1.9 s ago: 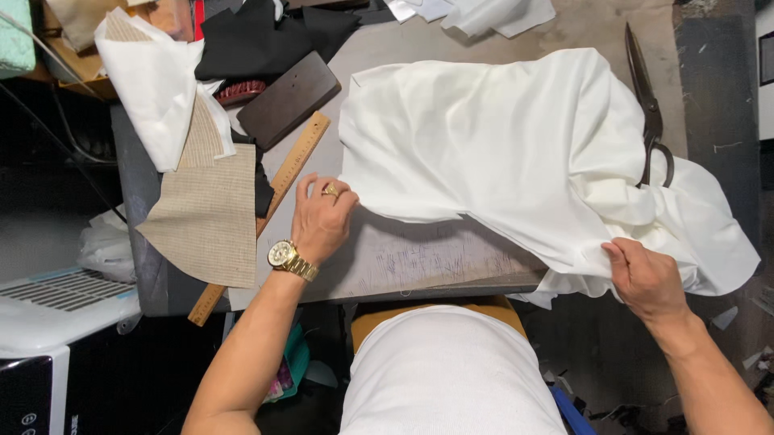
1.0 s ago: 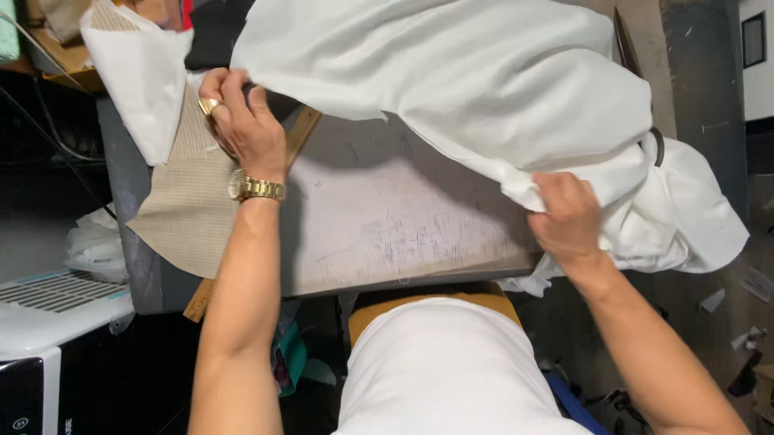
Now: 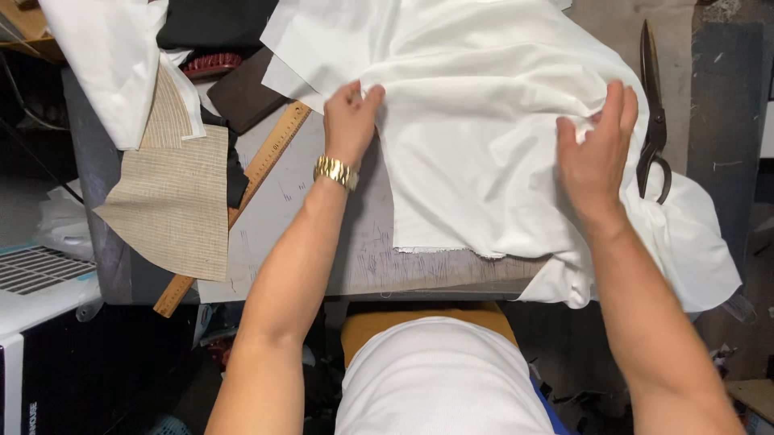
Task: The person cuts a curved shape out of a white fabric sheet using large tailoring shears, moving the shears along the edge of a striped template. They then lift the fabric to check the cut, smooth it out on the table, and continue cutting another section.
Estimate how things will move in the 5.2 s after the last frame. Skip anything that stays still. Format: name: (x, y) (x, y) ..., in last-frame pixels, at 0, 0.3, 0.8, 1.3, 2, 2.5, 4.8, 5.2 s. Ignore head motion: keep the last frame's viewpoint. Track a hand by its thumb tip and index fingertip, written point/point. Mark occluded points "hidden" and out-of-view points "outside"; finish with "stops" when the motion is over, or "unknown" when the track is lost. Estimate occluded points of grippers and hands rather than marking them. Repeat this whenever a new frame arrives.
large white fabric sheet: (508, 133) (513, 143) (520, 139) (518, 149) (521, 146) (518, 141) (536, 154) (536, 154)
left hand: (381, 91)/(363, 87) (392, 220)/(371, 200) (412, 228)/(404, 230) (391, 217)/(394, 212) (380, 128)/(369, 140) (367, 137)/(362, 144) (235, 217)/(208, 215) (204, 239)/(205, 238)
right hand: (561, 125)/(610, 85) (480, 274)/(486, 259) (508, 225)/(499, 213) (508, 226)/(504, 220) (530, 205)/(533, 197) (490, 219)/(492, 213) (441, 301)/(433, 314) (261, 242)/(272, 249)

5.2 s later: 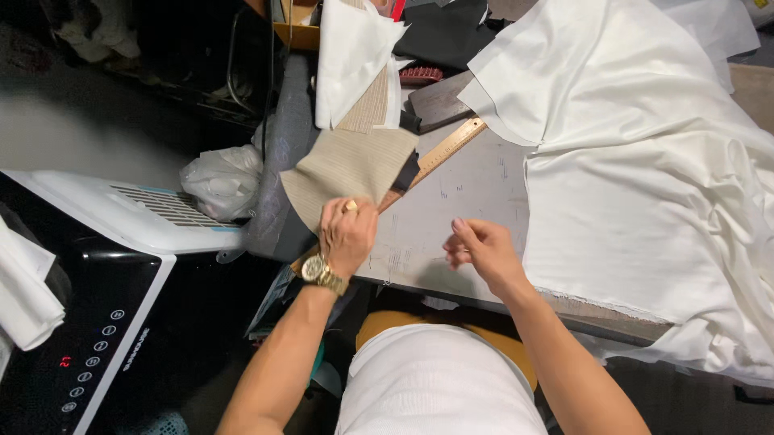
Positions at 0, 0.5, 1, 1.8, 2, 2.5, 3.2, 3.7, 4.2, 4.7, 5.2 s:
beige striped template: (348, 173) (338, 228) (409, 261) (572, 221) (564, 222) (554, 222) (546, 222) (545, 221) (540, 220) (546, 224) (542, 217)
folded white and beige fabric pieces: (359, 66) (371, 113) (381, 141) (379, 152) stops
black fabric scrap: (408, 169) (400, 172) (334, 165) (329, 176) stops
left hand: (376, 211)/(374, 211) (321, 260)/(323, 258) (376, 280)/(390, 263) (506, 215)/(502, 214) (502, 217)/(498, 217) (501, 220)/(496, 219) (498, 218)/(492, 217) (498, 218)/(492, 216) (497, 218)/(489, 217) (567, 213)/(577, 199) (592, 222)/(596, 197)
right hand: (454, 216)/(448, 229) (355, 213)/(353, 218) (452, 279)/(449, 269) (641, 263)/(637, 271) (636, 261)/(633, 268) (621, 258)/(621, 264) (617, 259)/(616, 264) (617, 257)/(617, 263) (614, 256)/(615, 259) (624, 194)/(622, 183) outside

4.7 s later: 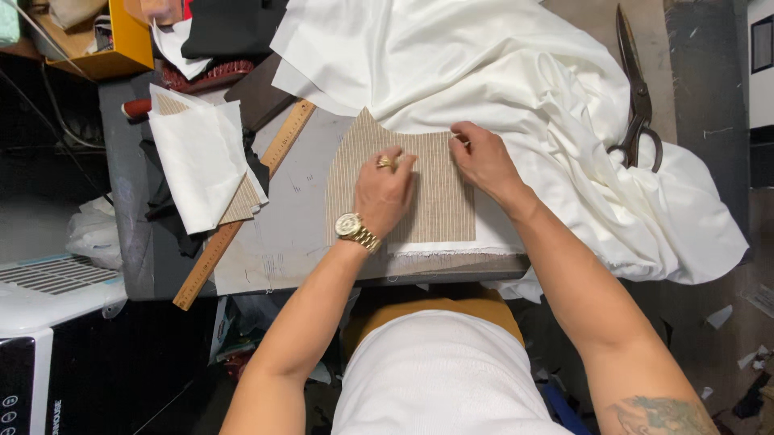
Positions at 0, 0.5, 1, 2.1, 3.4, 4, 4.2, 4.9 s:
large tailoring shears: (639, 99) (638, 84) (699, 31) (499, 338) (479, 314) (482, 318) (481, 309) (482, 296)
left hand: (410, 174)/(411, 158) (433, 176)/(433, 149) (431, 179)/(433, 153) (443, 221)/(451, 216) (435, 219)/(444, 212) stops
right hand: (453, 140)/(453, 128) (630, 110)/(647, 96) (695, 65)/(714, 74) (492, 384)/(487, 367) (464, 353)/(465, 352) (473, 364)/(466, 356) (468, 357)/(467, 345) (469, 347)/(468, 336)

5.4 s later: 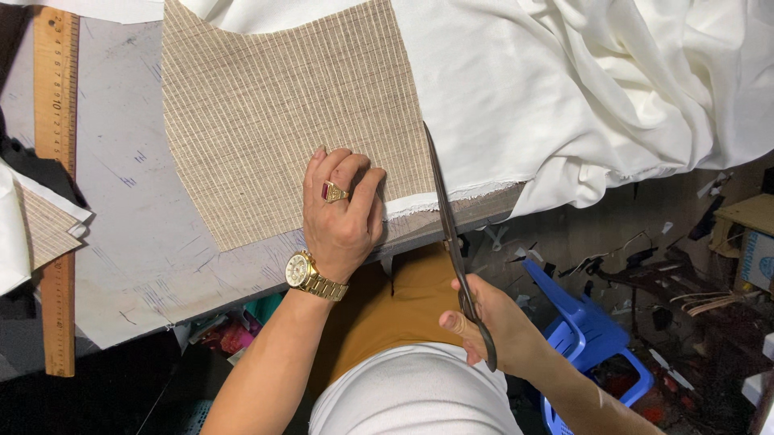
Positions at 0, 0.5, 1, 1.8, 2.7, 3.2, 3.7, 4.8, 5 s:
large tailoring shears: (453, 242) (449, 219) (453, 219) (451, 189) (440, 152) (438, 134) (488, 120) outside outside
left hand: (370, 179)/(378, 170) (369, 176)/(377, 167) (371, 177)/(379, 165) (376, 175)/(383, 166) (377, 175)/(382, 167) (374, 177)/(381, 167) (360, 171)/(370, 171) (341, 163)/(355, 171) (343, 165)/(354, 168)
right hand: (438, 318)/(446, 297) (441, 295)/(445, 274) (448, 295)/(447, 275) (439, 256)/(445, 238) (426, 221)/(437, 213) (426, 206)/(433, 202) (520, 181)/(512, 192) outside outside

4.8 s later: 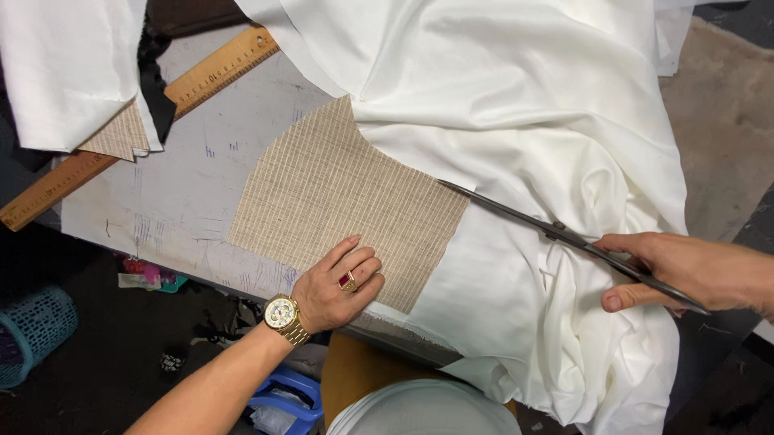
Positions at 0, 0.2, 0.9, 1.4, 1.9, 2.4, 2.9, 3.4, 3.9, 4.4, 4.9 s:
beige striped template: (348, 210) (348, 210) (348, 210) (348, 210) (348, 210) (348, 210) (348, 210) (348, 210) (366, 209) (368, 221) (365, 223)
large tailoring shears: (559, 233) (559, 232) (548, 225) (520, 212) (499, 207) (482, 208) (476, 213) (485, 211) (489, 206) (475, 191) (439, 171)
left hand: (371, 269)/(375, 278) (371, 271)/(376, 276) (366, 270)/(370, 281) (364, 272)/(369, 280) (364, 272)/(369, 280) (361, 270)/(369, 279) (362, 273)/(370, 280) (367, 242)/(371, 232) (337, 128)/(342, 96) (330, 174)/(337, 167) (327, 182)/(334, 180)
right hand: (597, 302)/(585, 264) (593, 296)/(586, 267) (585, 294)/(593, 273) (554, 286)/(561, 262) (529, 280)/(534, 254) (503, 281)/(526, 263) (496, 283)/(526, 272) (516, 279)/(518, 270) (530, 267)/(533, 264) (513, 256)/(520, 247) (469, 246)/(490, 223)

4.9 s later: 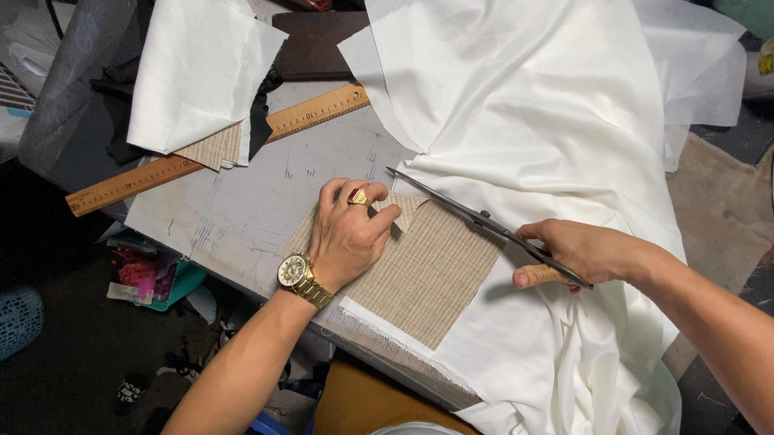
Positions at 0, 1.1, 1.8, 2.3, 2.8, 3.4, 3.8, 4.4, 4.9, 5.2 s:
large white fabric sheet: (556, 181) (575, 215) (555, 320) stops
beige striped template: (403, 257) (392, 245) stops
large tailoring shears: (484, 219) (587, 298) (540, 405) (520, 404) (495, 394) (483, 384) (472, 378) (451, 365) (440, 357) (428, 350)
left hand: (385, 214)/(395, 213) (486, 397)/(502, 381) (459, 407)/(466, 392) (423, 381)/(434, 370) (420, 355)/(429, 373) (419, 355)/(427, 370) (419, 354)/(427, 366) stops
right hand: (507, 285)/(521, 270) (591, 371)/(593, 331) outside outside outside outside/(513, 431) outside/(518, 432) (486, 429)/(496, 416) (472, 417)/(486, 408) (456, 404)/(474, 400)

